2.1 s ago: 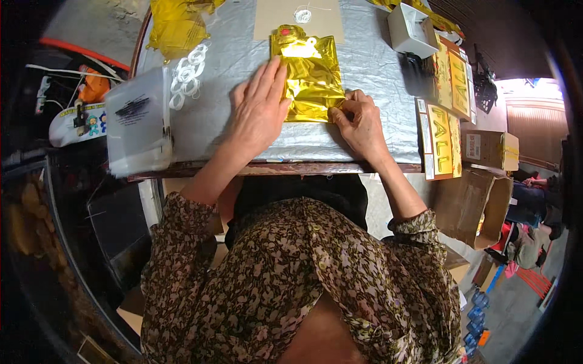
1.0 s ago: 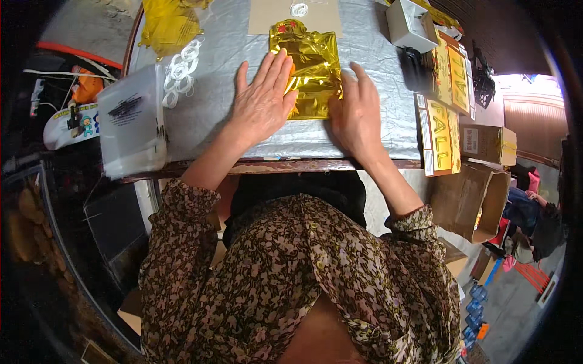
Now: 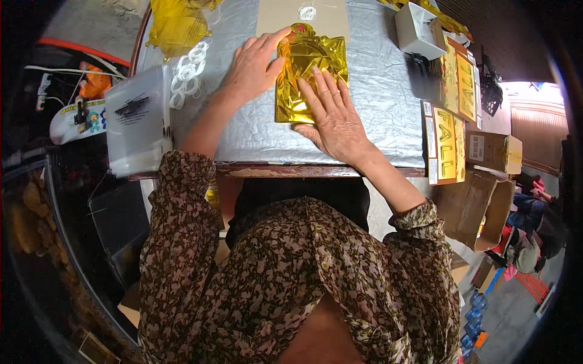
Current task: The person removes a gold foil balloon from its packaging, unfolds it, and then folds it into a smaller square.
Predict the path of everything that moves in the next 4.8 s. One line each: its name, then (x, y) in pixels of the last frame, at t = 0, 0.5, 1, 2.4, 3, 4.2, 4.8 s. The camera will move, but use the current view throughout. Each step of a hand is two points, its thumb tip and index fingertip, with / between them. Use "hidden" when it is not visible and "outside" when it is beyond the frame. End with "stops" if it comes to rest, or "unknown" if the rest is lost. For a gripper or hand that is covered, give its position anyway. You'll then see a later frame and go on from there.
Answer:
gold foil balloon: (310, 73) (310, 72) (313, 73) (309, 104) (312, 82) (312, 93) (312, 91)
left hand: (280, 60)/(287, 30) (260, 67)/(268, 51) (270, 81)/(288, 73) (264, 103)/(279, 95) (264, 98)/(279, 83) (279, 98)/(289, 91) (288, 105)/(288, 66)
right hand: (295, 127)/(307, 79) (295, 129)/(289, 93) (294, 129)/(291, 92) (347, 132)/(339, 95) (342, 91)/(342, 91) (344, 113)/(334, 85) (315, 143)/(304, 112)

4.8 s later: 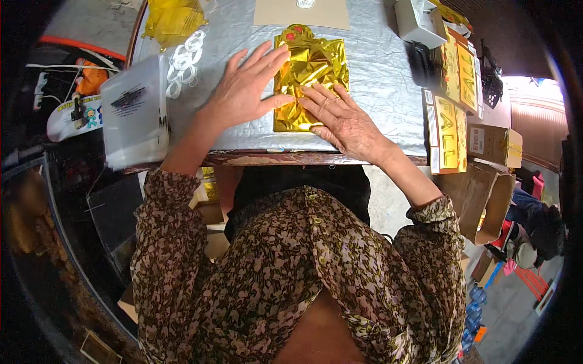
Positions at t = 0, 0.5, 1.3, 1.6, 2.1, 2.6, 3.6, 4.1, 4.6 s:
left hand: (286, 92)/(286, 54) (292, 90)/(295, 52) (283, 75)/(281, 50) (285, 75)/(279, 49) (286, 72)/(271, 62) (290, 69)/(284, 65) stops
right hand: (314, 131)/(302, 100) (315, 130)/(301, 96) (315, 125)/(304, 91) (351, 75)/(354, 71) (344, 69)/(347, 72) (344, 72)/(348, 76) stops

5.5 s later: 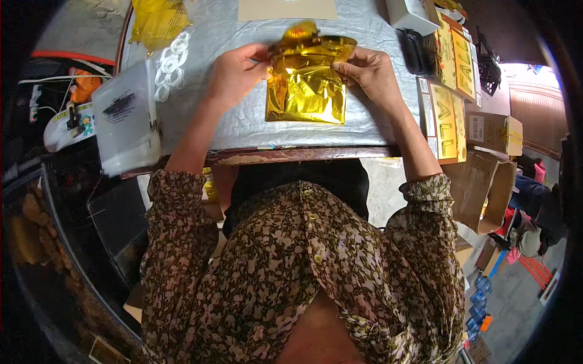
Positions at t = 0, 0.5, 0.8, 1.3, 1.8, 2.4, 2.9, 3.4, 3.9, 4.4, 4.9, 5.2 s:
gold foil balloon: (306, 77) (308, 92) (308, 92) (306, 89) (307, 89) (307, 89) (308, 89) (308, 89) (313, 87) stops
left hand: (271, 64)/(273, 58) (269, 68)/(278, 62) (269, 71)/(279, 70) (267, 71)/(279, 67) (264, 70)/(279, 63) (273, 82)/(286, 76) (279, 93)/(284, 74) (272, 85)/(287, 55) (308, 92)/(322, 62) (312, 103)/(321, 62) stops
right hand: (333, 64)/(335, 68) (343, 72)/(337, 63) (345, 77)/(336, 67) (303, 127)/(303, 89) (306, 129)/(305, 91) (308, 125)/(305, 86) (305, 127)/(301, 92) (304, 126)/(300, 91) (302, 132)/(302, 90) (328, 93)/(332, 57) (328, 101)/(343, 55) (345, 98)/(352, 66)

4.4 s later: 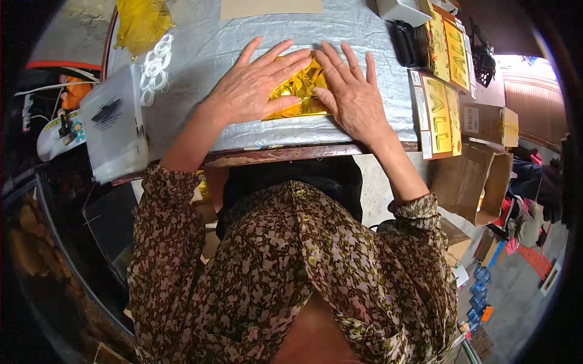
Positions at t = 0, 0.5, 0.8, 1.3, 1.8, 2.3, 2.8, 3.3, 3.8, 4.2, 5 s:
gold foil balloon: (301, 87) (303, 86) (304, 86) (304, 85) (298, 87) (296, 87) (296, 84) (303, 75) (314, 55) (306, 67) (284, 76)
left hand: (299, 100)/(307, 58) (297, 102)/(309, 58) (297, 102)/(309, 59) (298, 100)/(309, 62) (295, 100)/(307, 62) (299, 101)/(310, 54) (249, 101)/(262, 92) (265, 70)/(287, 61) (265, 23)/(277, 19) (261, 34)/(273, 28) (257, 35)/(267, 32)
right hand: (315, 90)/(319, 52) (315, 98)/(330, 50) (333, 94)/(340, 60) (337, 59)/(337, 53) (310, 87)/(320, 45) (309, 112)/(307, 81) (308, 113)/(309, 83) (312, 103)/(313, 78) (331, 58)/(324, 63) (328, 66)/(322, 75) (308, 38)/(306, 43)

